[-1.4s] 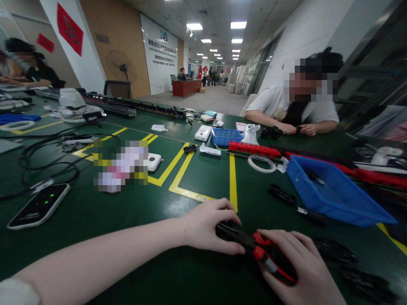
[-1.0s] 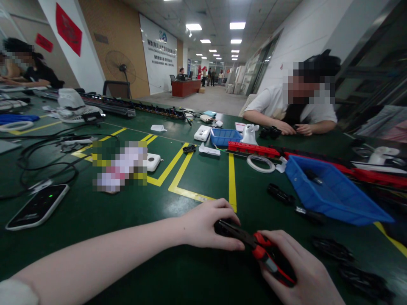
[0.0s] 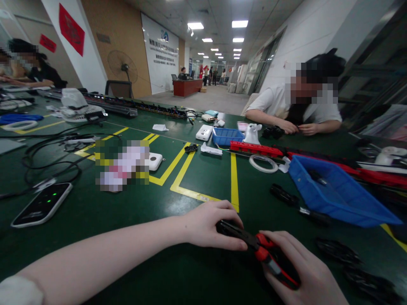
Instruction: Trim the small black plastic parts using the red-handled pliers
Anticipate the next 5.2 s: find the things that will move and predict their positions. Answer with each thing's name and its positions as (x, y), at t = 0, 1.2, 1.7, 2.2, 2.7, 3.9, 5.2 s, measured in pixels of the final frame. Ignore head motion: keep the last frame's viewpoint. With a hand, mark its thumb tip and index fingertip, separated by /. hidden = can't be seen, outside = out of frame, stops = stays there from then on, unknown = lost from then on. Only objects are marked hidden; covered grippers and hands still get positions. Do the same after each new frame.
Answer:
red-handled pliers: (261, 247) (261, 248) (264, 244) (266, 242) (270, 238) (268, 244) (267, 249)
left hand: (247, 253)/(245, 232) (246, 256)/(241, 237) (246, 244)/(245, 227) (246, 238)/(244, 226) (246, 241)/(244, 227) (246, 249)/(243, 235) (247, 252)/(245, 239)
right hand: (270, 258)/(261, 236) (269, 260)/(258, 232) (271, 255)/(264, 230) (275, 249)/(268, 226) (281, 244)/(272, 224) (278, 247)/(270, 229) (274, 253)/(267, 235)

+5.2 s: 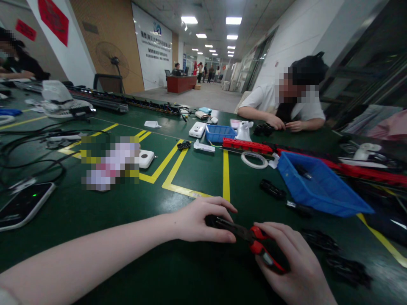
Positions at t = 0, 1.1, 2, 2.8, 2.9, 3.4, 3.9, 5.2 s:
small black plastic part: (213, 221) (215, 225) (213, 219) (212, 223) (212, 222) (215, 232) (216, 232) (212, 222)
left hand: (236, 244)/(235, 232) (235, 256)/(239, 229) (235, 244)/(239, 219) (234, 246)/(236, 233) (233, 243)/(235, 233) (234, 258)/(237, 234) (234, 258)/(234, 236) (233, 238)/(231, 226)
right hand: (262, 244)/(256, 227) (261, 245)/(255, 228) (263, 243)/(257, 225) (258, 248)/(255, 231) (258, 248)/(254, 230) (257, 252)/(252, 232) (251, 254)/(252, 233) (252, 250)/(255, 229)

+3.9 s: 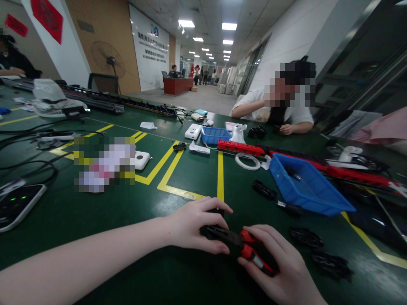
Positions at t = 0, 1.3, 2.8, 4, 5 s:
small black plastic part: (209, 231) (206, 222) (205, 221) (207, 225) (208, 223)
left hand: (227, 255)/(227, 235) (225, 236)/(224, 225) (225, 255)/(231, 222) (227, 251)/(226, 230) (227, 248)/(225, 230)
right hand: (242, 251)/(244, 232) (244, 247)/(247, 227) (246, 246)/(248, 222) (244, 251)/(245, 229) (245, 247)/(246, 228)

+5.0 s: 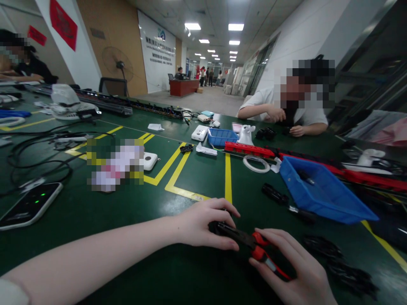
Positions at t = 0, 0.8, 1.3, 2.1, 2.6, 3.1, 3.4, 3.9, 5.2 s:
red-handled pliers: (257, 246) (256, 246) (256, 244) (271, 229) (271, 228) (267, 228) (263, 231) (265, 230) (265, 234)
small black plastic part: (217, 227) (217, 226) (216, 224) (222, 219) (234, 225) (229, 212) (227, 205) stops
left hand: (237, 254)/(234, 235) (237, 251)/(232, 235) (237, 250)/(235, 233) (220, 217)/(232, 212) (224, 219)/(233, 220) (222, 214)/(234, 212) (218, 207)/(231, 203) (219, 210)/(233, 206) (224, 209)/(232, 201)
right hand: (255, 253)/(256, 233) (254, 252)/(255, 232) (254, 252)/(256, 231) (266, 235)/(268, 219) (263, 232)/(266, 219) (262, 235)/(263, 219) (259, 239)/(261, 220) (261, 237)/(264, 220) (260, 243)/(262, 224)

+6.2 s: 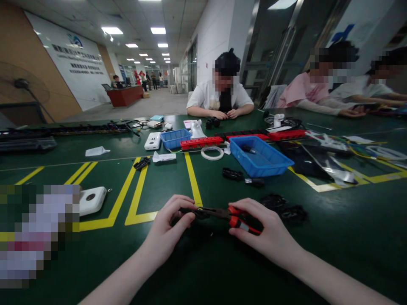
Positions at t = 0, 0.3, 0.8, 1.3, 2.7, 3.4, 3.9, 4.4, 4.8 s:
red-handled pliers: (233, 217) (233, 217) (233, 218) (234, 220) (229, 233) (228, 231) stops
small black plastic part: (195, 213) (194, 214) (194, 216) (194, 216) (191, 228) (191, 229) (188, 224) stops
left hand: (192, 212)/(198, 211) (191, 212)/(197, 213) (191, 212)/(197, 213) (190, 212)/(196, 211) (211, 247)/(203, 207) (213, 243)/(202, 207) (208, 235)/(200, 205) (208, 237)/(203, 211) (205, 233)/(204, 213)
right hand: (232, 227)/(228, 207) (232, 227)/(228, 207) (232, 229)/(228, 209) (231, 230)/(228, 210) (232, 239)/(224, 217) stops

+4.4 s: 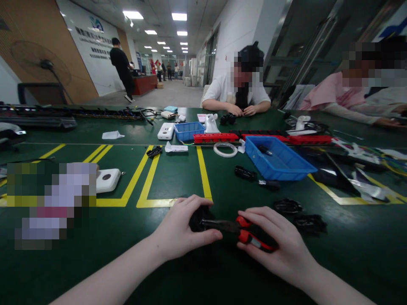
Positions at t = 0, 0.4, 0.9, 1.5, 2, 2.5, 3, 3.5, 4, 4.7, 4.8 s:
left hand: (219, 232)/(215, 207) (217, 228)/(216, 208) (218, 232)/(216, 212) (218, 232)/(217, 210) (219, 237)/(219, 210) (221, 241)/(220, 209) (221, 239)/(219, 212) (216, 231)/(217, 215) (219, 235)/(218, 213) (223, 247)/(219, 206) (224, 248)/(220, 208)
right hand: (243, 237)/(239, 213) (242, 237)/(239, 213) (242, 240)/(238, 216) (241, 237)/(239, 213) (239, 245)/(239, 220) (238, 247)/(237, 223) (241, 243)/(238, 217) (240, 242)/(239, 215) (240, 242)/(238, 216) (243, 241)/(238, 216) (241, 244)/(238, 218)

